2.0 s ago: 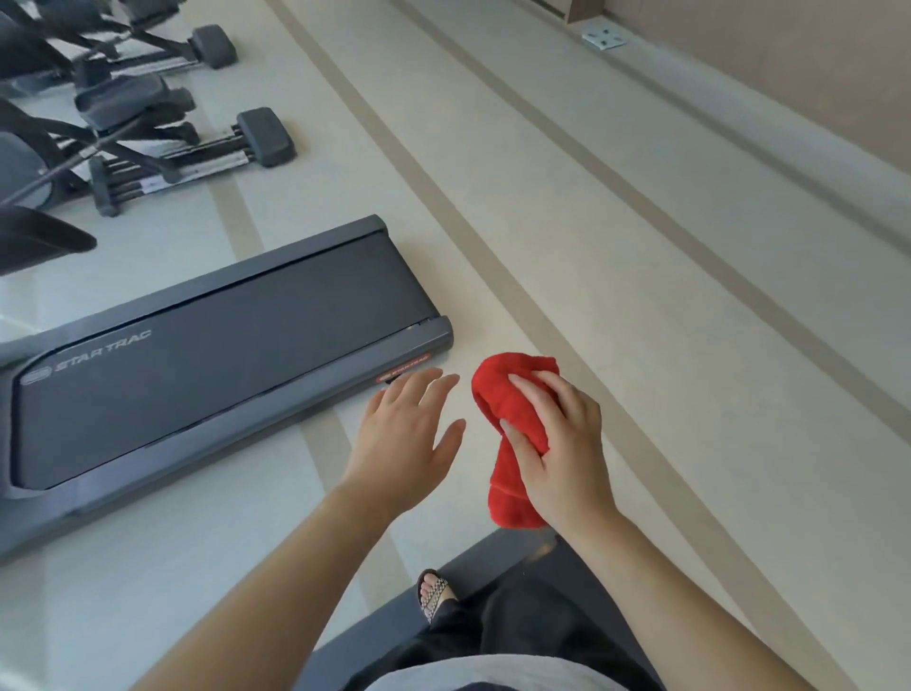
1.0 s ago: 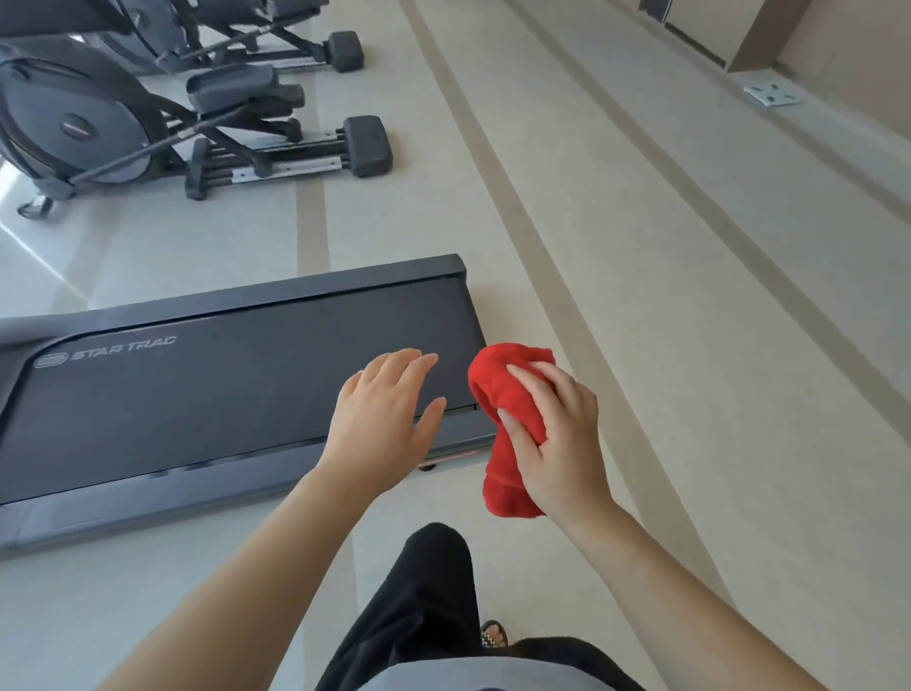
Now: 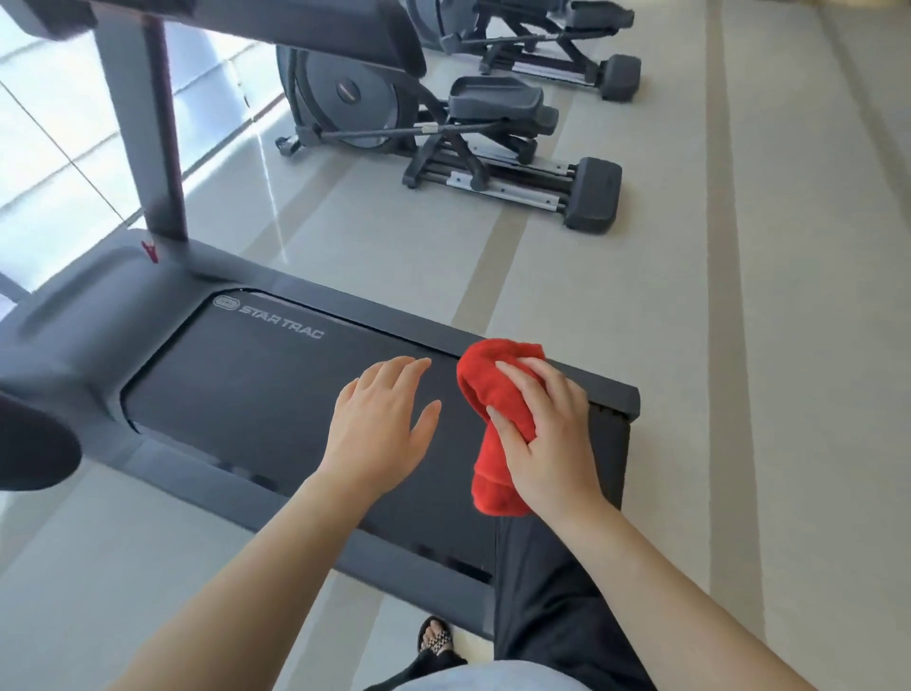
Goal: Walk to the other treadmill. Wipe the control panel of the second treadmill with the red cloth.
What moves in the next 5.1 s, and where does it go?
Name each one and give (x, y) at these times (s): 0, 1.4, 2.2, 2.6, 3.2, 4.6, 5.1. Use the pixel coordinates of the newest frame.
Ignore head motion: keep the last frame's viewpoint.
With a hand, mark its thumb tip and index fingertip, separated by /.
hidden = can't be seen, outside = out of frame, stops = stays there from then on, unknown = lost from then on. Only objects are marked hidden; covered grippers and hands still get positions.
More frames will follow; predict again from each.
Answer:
red cloth: (501, 419) outside outside outside outside outside outside
left hand: (433, 399)/(423, 359) outside/(89, 26) outside outside outside outside outside
right hand: (494, 401)/(497, 363) outside outside outside outside outside outside

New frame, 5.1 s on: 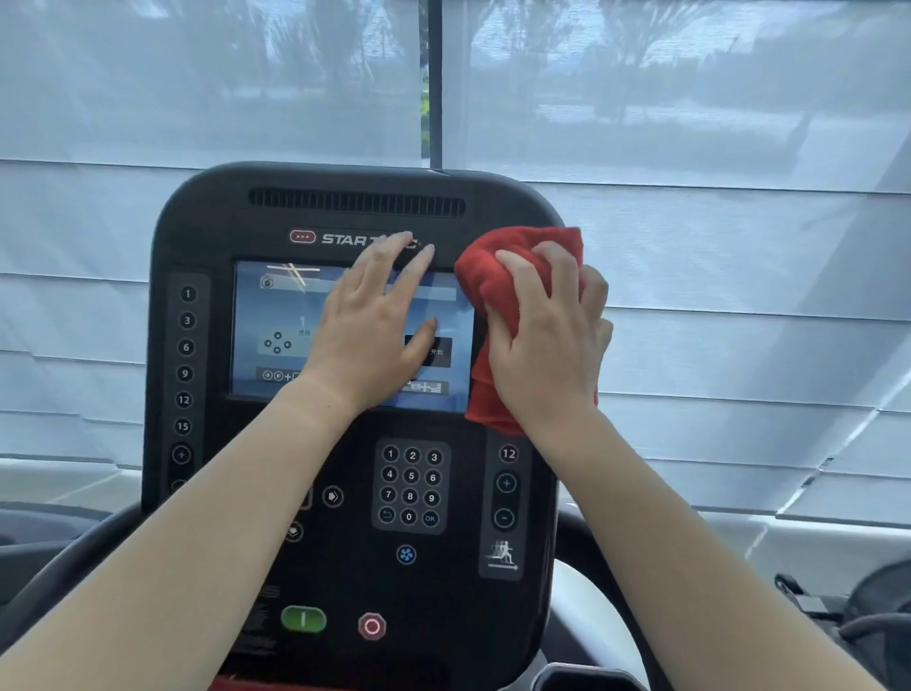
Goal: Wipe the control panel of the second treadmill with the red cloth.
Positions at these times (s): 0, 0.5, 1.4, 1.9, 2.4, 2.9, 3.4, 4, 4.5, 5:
red cloth: (518, 319) (500, 319) (452, 250) (397, 227) (355, 236) (307, 239) (271, 236) (251, 224) (207, 276) (205, 432)
left hand: (430, 316)/(420, 246) (405, 322)/(390, 248) (362, 286)/(353, 217) (300, 267)/(275, 192) (260, 269)/(247, 197) (216, 280)/(206, 212) (189, 317)/(181, 256) (181, 322)/(182, 266) (155, 419)/(165, 356) (125, 524)/(134, 446)
right hand: (494, 303)/(503, 255) (469, 308)/(478, 257) (421, 231)/(430, 180) (366, 205)/(369, 155) (324, 223)/(326, 173) (278, 223)/(277, 172) (241, 217)/(240, 167) (217, 208)/(213, 158) (175, 272)/(170, 221) (183, 438)/(167, 384)

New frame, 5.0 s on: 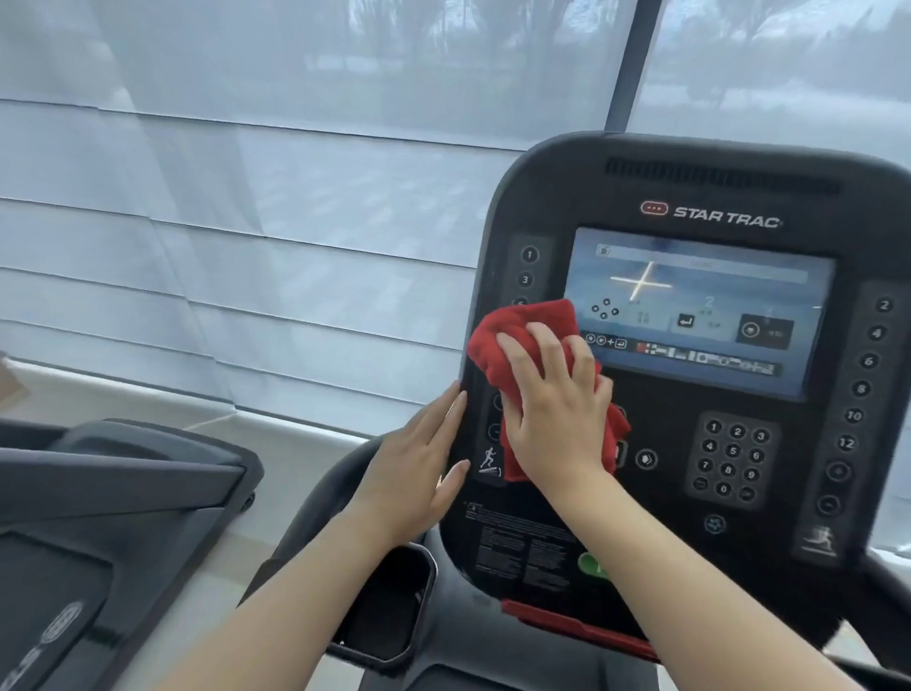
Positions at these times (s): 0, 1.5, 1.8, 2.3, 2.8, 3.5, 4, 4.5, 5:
red cloth: (537, 385) (643, 416) (643, 457) (723, 466) (787, 463) (850, 496) outside (872, 484) (730, 520)
left hand: (469, 457)/(464, 389) (538, 433)/(526, 361) (544, 439)/(531, 370) (609, 462)/(609, 385) (652, 469)/(645, 393) (718, 484)/(732, 408) (800, 399)/(809, 324) (736, 475)/(734, 403) (564, 553)/(573, 473)
right hand: (507, 388)/(509, 337) (613, 407)/(625, 363) (613, 455)/(621, 408) (696, 459)/(704, 414) (754, 456)/(767, 408) (824, 490)/(844, 439) (901, 353)/outside (843, 478)/(866, 429) (694, 517)/(702, 471)

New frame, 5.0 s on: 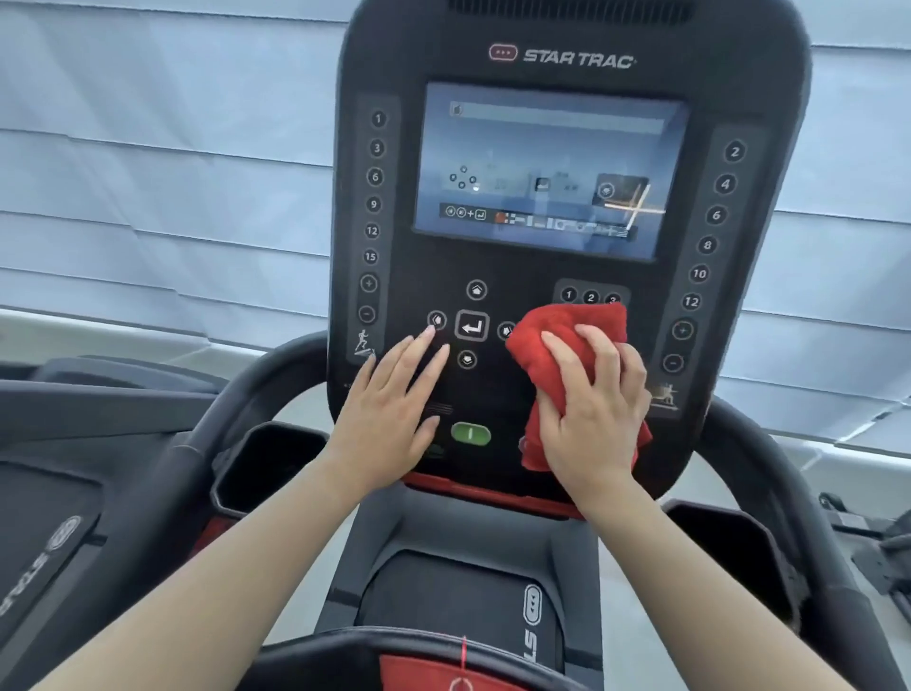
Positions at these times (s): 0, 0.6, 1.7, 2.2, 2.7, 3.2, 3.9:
red cloth: (572, 379) (464, 396) (419, 409) (541, 409) (599, 427) (670, 414) (660, 427)
left hand: (432, 422)/(439, 350) (364, 420)/(360, 344) (326, 447)/(329, 369) (424, 447)/(436, 372) (493, 442)/(473, 365) (551, 446)/(558, 373) (544, 449)/(562, 378)
right hand: (544, 380)/(550, 337) (443, 408)/(434, 362) (412, 423)/(399, 381) (535, 416)/(528, 374) (592, 435)/(581, 394) (661, 420)/(669, 377) (650, 437)/(652, 391)

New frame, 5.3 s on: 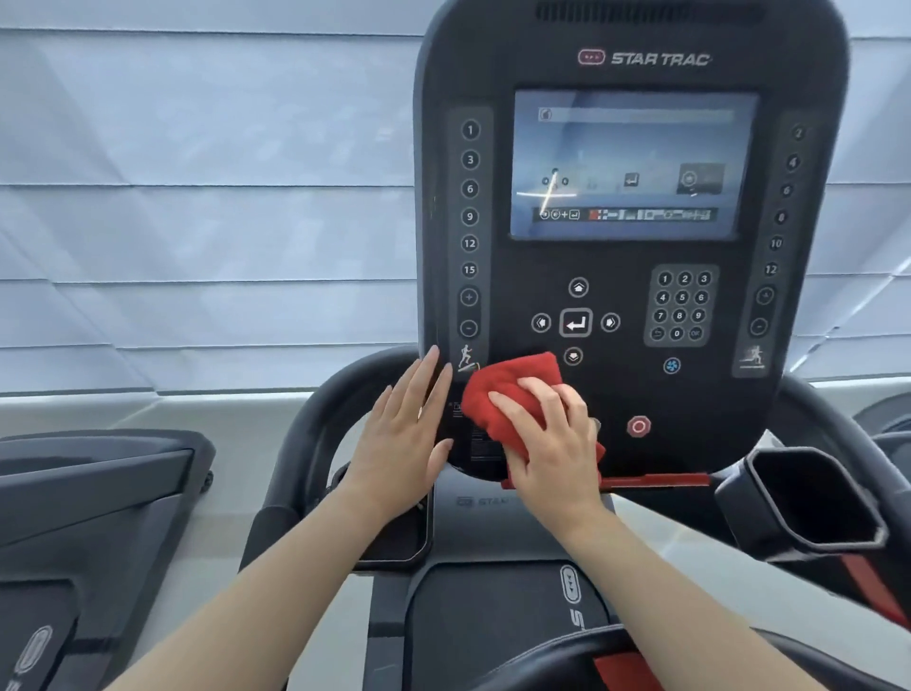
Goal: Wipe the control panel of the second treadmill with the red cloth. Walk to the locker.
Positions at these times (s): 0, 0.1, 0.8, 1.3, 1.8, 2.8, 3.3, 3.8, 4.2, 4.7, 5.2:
red cloth: (524, 413) (518, 412) (538, 411) (567, 455) (795, 561) outside hidden hidden hidden hidden hidden
left hand: (446, 448)/(443, 369) (447, 456)/(443, 375) (458, 445)/(460, 364) (463, 458)/(459, 382) (672, 544)/(656, 450) outside unknown
right hand: (511, 433)/(497, 389) (504, 434)/(490, 392) (531, 409)/(529, 370) (555, 452)/(556, 408) (774, 547)/(782, 494) outside unknown

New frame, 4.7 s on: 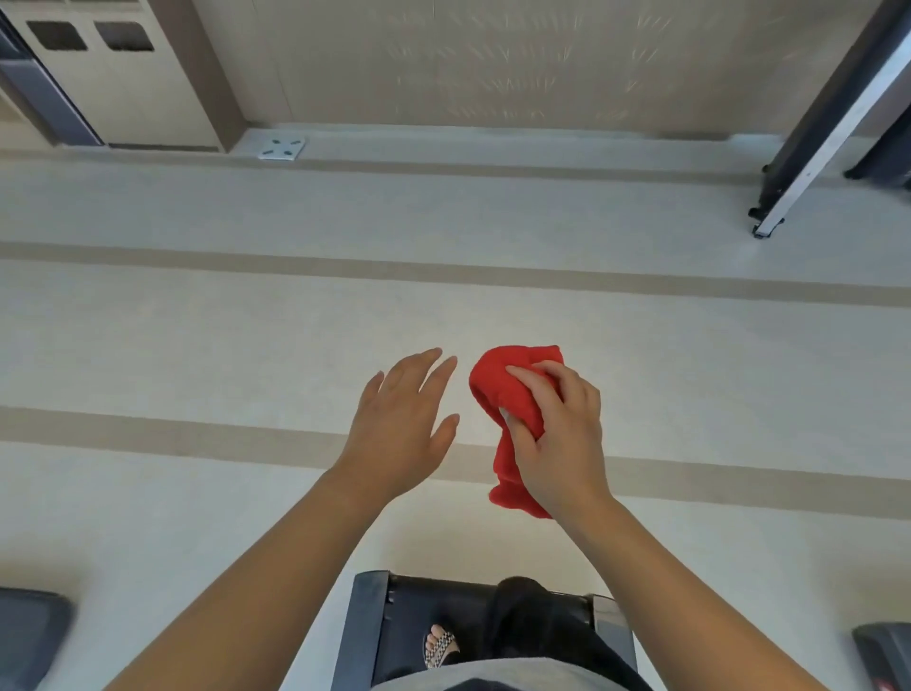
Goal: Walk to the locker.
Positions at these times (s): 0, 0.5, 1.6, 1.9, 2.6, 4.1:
red cloth: (517, 423) (482, 246) (431, 91) (397, 61) (315, 25) outside
left hand: (454, 411)/(448, 355) (446, 242)/(441, 213) (410, 86)/(406, 73) (379, 57)/(373, 47) (295, 22)/(286, 15) outside
right hand: (509, 406)/(511, 368) (479, 239)/(480, 218) (429, 86)/(430, 75) (393, 58)/(391, 47) (310, 22)/(308, 17) outside

